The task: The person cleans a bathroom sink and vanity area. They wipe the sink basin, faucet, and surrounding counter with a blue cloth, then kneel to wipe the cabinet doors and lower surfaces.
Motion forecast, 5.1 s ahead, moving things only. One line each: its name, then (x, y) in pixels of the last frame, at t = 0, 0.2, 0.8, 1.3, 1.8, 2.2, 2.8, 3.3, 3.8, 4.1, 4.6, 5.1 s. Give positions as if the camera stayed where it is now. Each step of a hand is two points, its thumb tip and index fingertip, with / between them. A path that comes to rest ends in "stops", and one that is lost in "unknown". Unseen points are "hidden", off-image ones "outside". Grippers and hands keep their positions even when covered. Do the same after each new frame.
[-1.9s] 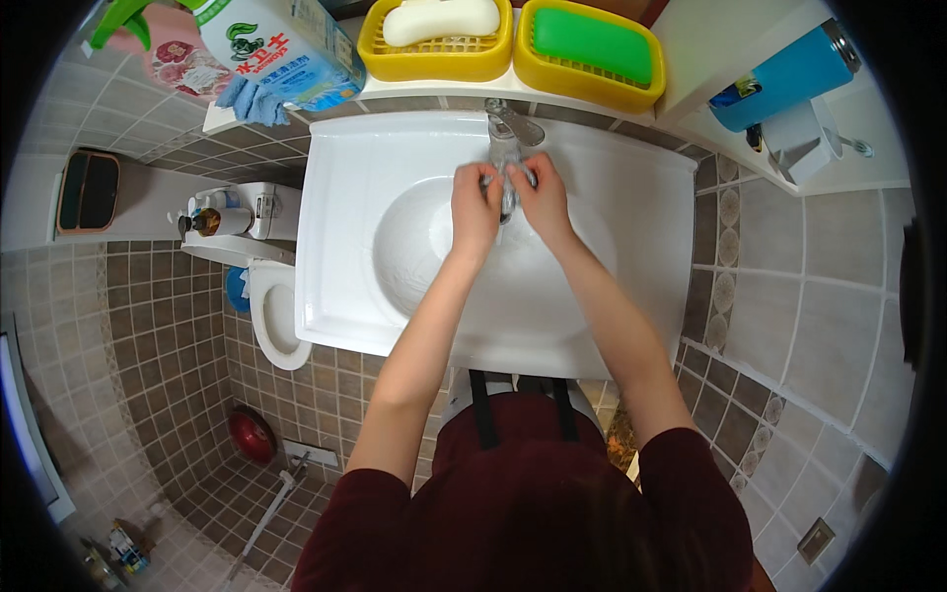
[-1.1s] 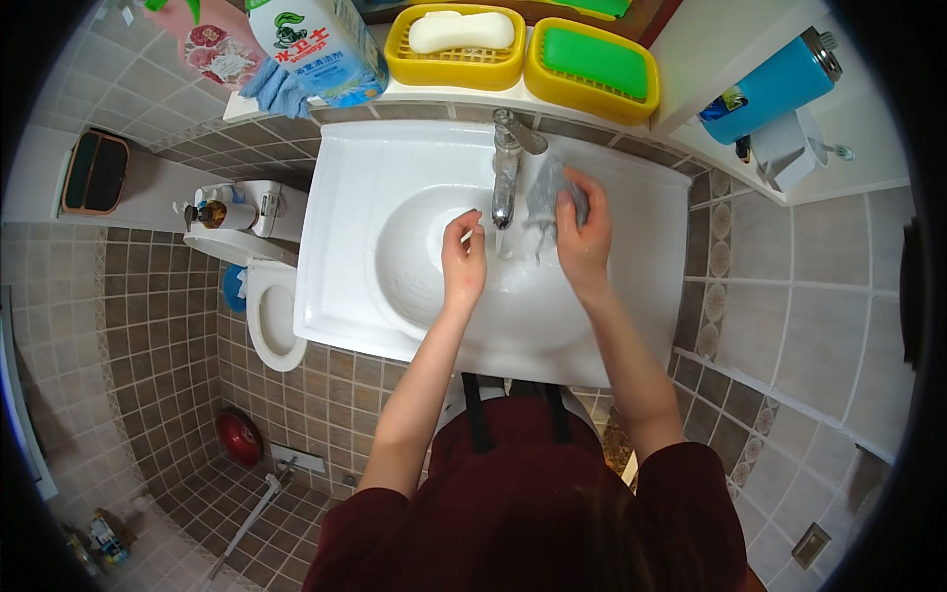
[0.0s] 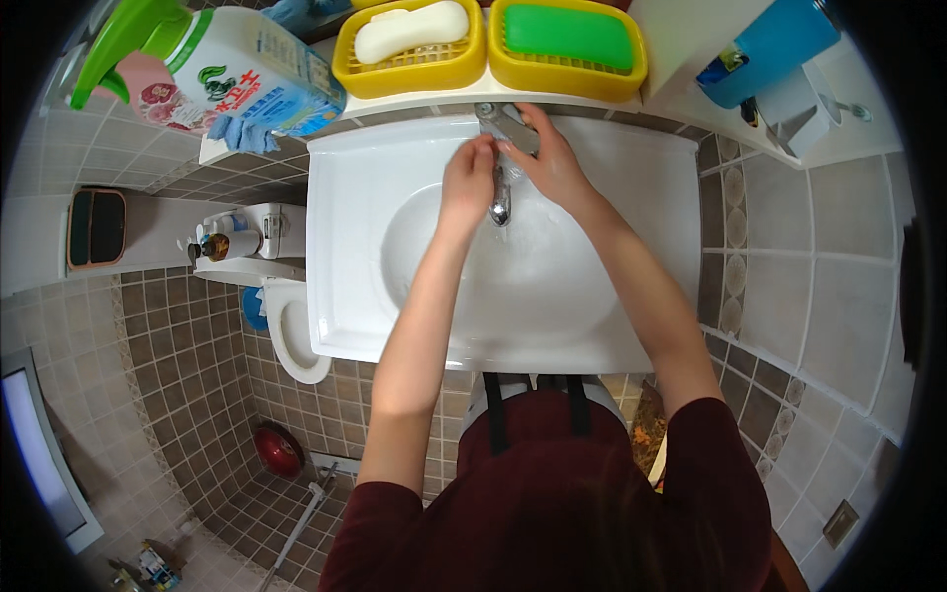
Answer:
silver-gray scouring cloth: hidden hidden (511, 219) (510, 158) (499, 161) (497, 161) (535, 158) (529, 196) (619, 170) (667, 158) (506, 170) (493, 198)
left hand: (485, 145)/(493, 140) (486, 128)/(490, 125) (489, 122)/(507, 132) (455, 179)/(461, 168) (454, 185)/(461, 176) (447, 174)/(456, 166) (452, 212)/(463, 209) (455, 216)/(464, 213) (463, 228)/(470, 226) (457, 244)/(466, 240) (463, 280)/(469, 275) (470, 273)/(469, 262)
right hand: (506, 146)/(516, 112) (485, 138)/(511, 110) (499, 232)/(509, 211) (515, 149)/(516, 133) (507, 147)/(501, 133) (479, 163)/(485, 150) (539, 172)/(534, 154) (537, 212)/(531, 202) (544, 131)/(552, 117) (663, 169)/(669, 149) (518, 188)/(512, 168) (524, 200)/(517, 190)

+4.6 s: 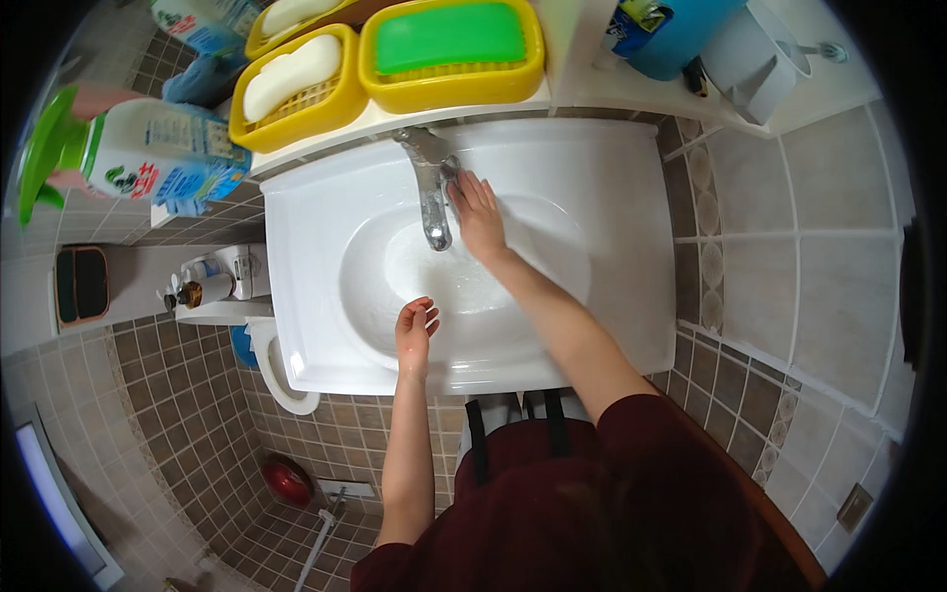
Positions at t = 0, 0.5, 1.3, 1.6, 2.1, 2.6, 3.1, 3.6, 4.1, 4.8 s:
silver-gray scouring cloth: (451, 186) (439, 219) (507, 320) (544, 289) (466, 321) (409, 225) (464, 255) (429, 225) (398, 200) (422, 256)
left hand: (421, 306)/(428, 300) (429, 297)/(427, 286) (476, 268)/(470, 258) (477, 268)/(472, 266) (418, 312)/(415, 287) (350, 343)/(343, 322) (433, 247)/(446, 240) (480, 233)/(468, 222) (371, 307)/(373, 296) (325, 333)/(334, 314)
right hand: (466, 204)/(457, 184) (470, 216)/(462, 207) (531, 347)/(518, 341) (570, 303)/(562, 293) (463, 357)/(457, 329) (419, 221)/(416, 218) (456, 246)/(462, 241) (479, 236)/(476, 233) (405, 206)/(409, 198) (439, 250)/(439, 244)

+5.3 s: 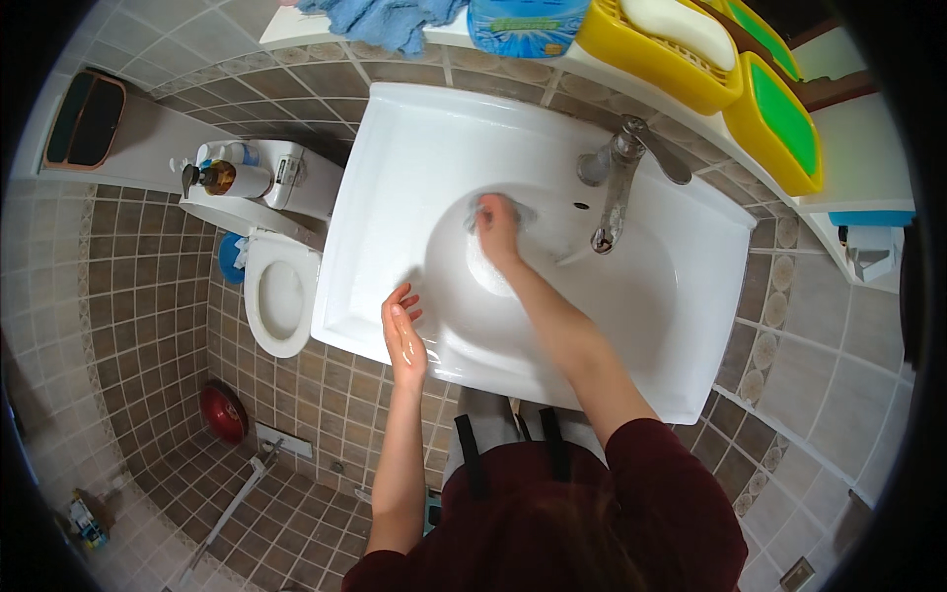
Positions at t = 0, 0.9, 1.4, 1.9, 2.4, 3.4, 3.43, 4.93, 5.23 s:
silver-gray scouring cloth: (481, 215) (506, 228) (482, 152) (400, 213) (499, 338) (560, 240) (559, 241) (488, 293) (472, 306)
left hand: (393, 304)/(405, 287) (396, 288)/(408, 271) (379, 294)/(393, 277) (338, 326)/(354, 305) (382, 353)/(396, 327) (552, 218)/(574, 223) (553, 220)/(576, 225) (480, 275)/(472, 266) (454, 288)/(448, 277)
right hand: (482, 212)/(488, 204) (530, 220)/(532, 216) (475, 138)/(477, 120) (379, 229)/(359, 229) (494, 350)/(494, 359) (560, 251)/(564, 228) (558, 251)/(563, 229) (541, 249)/(541, 240) (538, 245)/(542, 249)

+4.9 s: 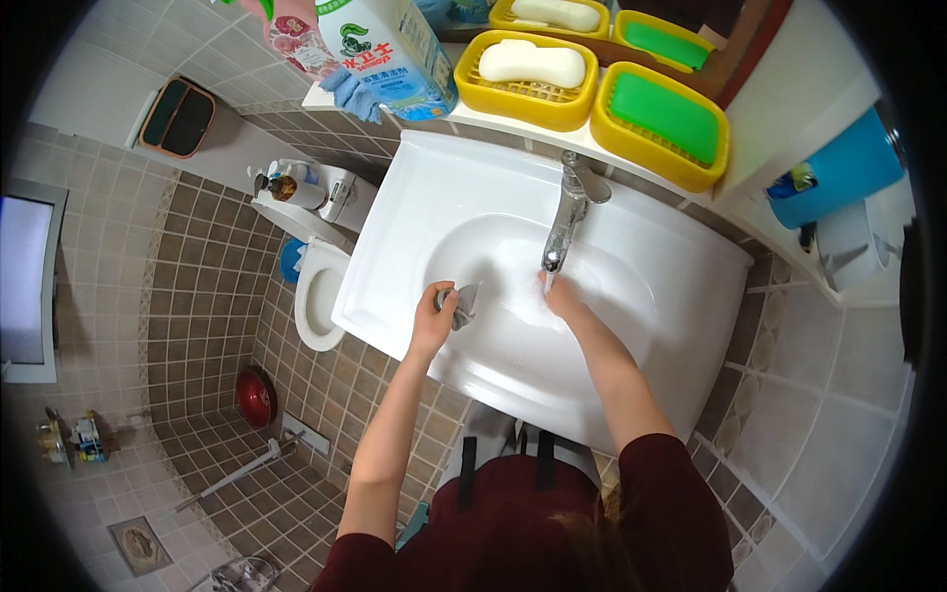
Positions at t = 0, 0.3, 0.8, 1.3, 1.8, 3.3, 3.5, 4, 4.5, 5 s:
silver-gray scouring cloth: (460, 305) (442, 311) (414, 242) stops
blue cleaning cloth: (352, 93) (352, 93) (352, 93) (352, 93) (352, 93) (554, 283) (563, 289) (598, 270) (650, 268) (626, 250)
left hand: (457, 290)/(455, 284) (430, 296)/(430, 288) (419, 255)/(400, 229) (395, 278)/(388, 253) (376, 129)/(360, 97) (546, 265)/(553, 265) (552, 273)/(562, 267) (534, 293)/(535, 289) stops
right hand: (543, 286)/(546, 278) (537, 280)/(543, 285) (528, 293)/(536, 286) (521, 277)/(527, 274) (518, 274)/(522, 266) (561, 295)/(569, 271) (567, 295)/(578, 273) (586, 208)/(586, 196) (664, 245)/(669, 232) (644, 218)/(643, 209)

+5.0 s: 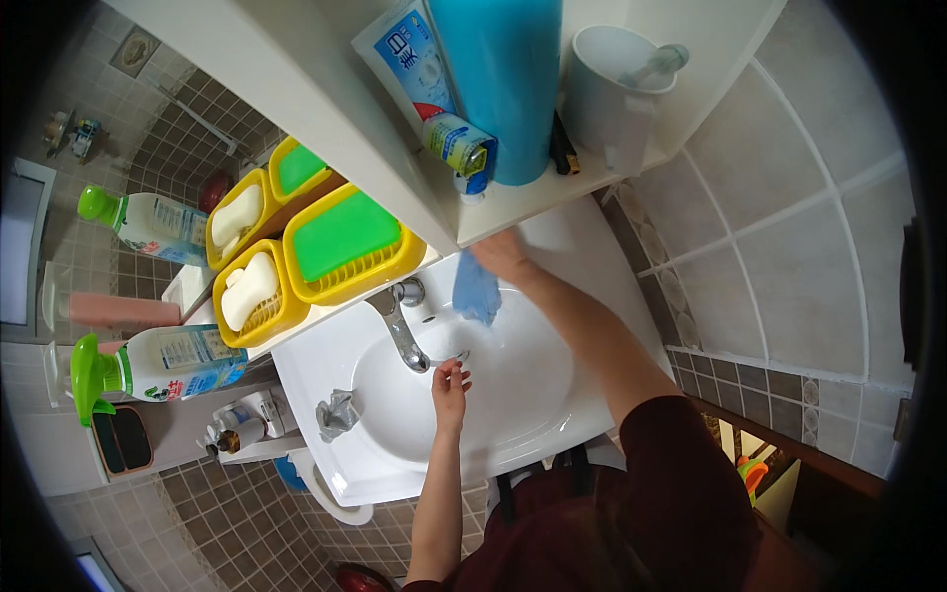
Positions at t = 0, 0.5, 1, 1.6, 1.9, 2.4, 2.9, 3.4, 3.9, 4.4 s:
blue cleaning cloth: (476, 287) (542, 253) (545, 247) (581, 312) (587, 329) (585, 376) (495, 404) (556, 363) (591, 377) (511, 393)
left hand: (458, 366)/(458, 359) (461, 359)/(462, 353) (468, 360)/(470, 355) (463, 367)/(467, 361) (474, 376)/(479, 369) (461, 387)/(467, 381) (421, 419)/(425, 410) (458, 417)/(460, 407) (493, 416)/(496, 406) (451, 447)/(453, 437)
right hand: (480, 235)/(473, 228) (555, 207)/(551, 195) (557, 212)/(572, 194) (619, 308)/(625, 287) (659, 348)/(650, 333) (607, 429)/(615, 399) (461, 436)/(468, 415) (619, 305)/(615, 295) (642, 382)/(641, 376) (487, 435)/(487, 431)

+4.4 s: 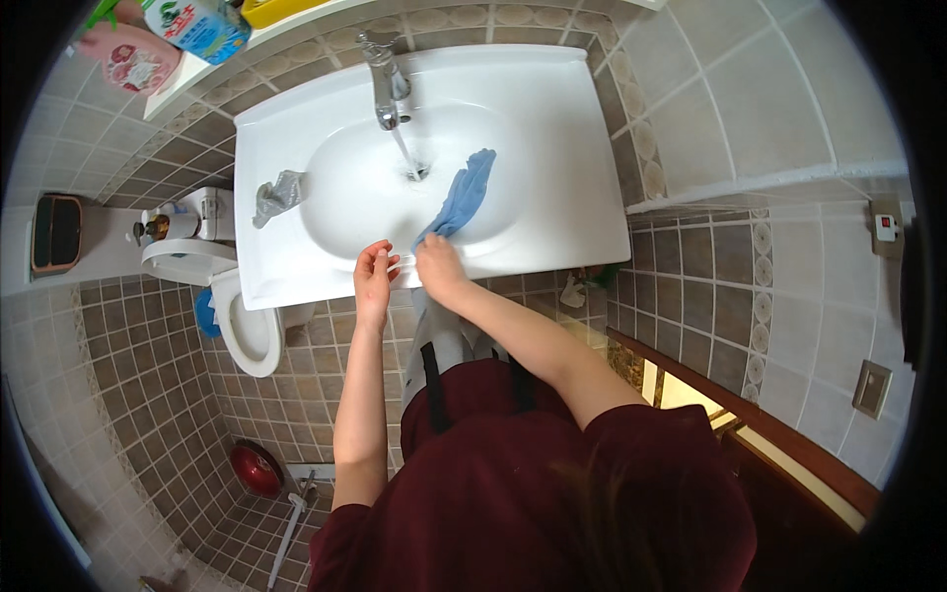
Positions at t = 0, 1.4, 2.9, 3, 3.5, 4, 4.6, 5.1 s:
silver-gray scouring cloth: (278, 197) (278, 197) (278, 197) (283, 195) (281, 205) (262, 233) (256, 208) (306, 192)
blue cleaning cloth: (462, 198) (401, 167) (386, 170) (386, 168) (348, 133) (303, 169) (334, 224) (400, 198)
left hand: (383, 249)/(387, 243) (384, 151)/(398, 154) (312, 206)/(302, 190) (295, 213)/(285, 196) (278, 229)/(273, 208) (259, 246)/(258, 239) (247, 212)/(252, 206) (298, 191)/(301, 188)
right hand: (421, 260)/(423, 258) (407, 143)/(413, 144) (417, 136)/(418, 147) (419, 128)/(417, 138) (326, 127)/(327, 112) (264, 193)/(246, 192) (309, 287)/(301, 297) (421, 201)/(409, 202)

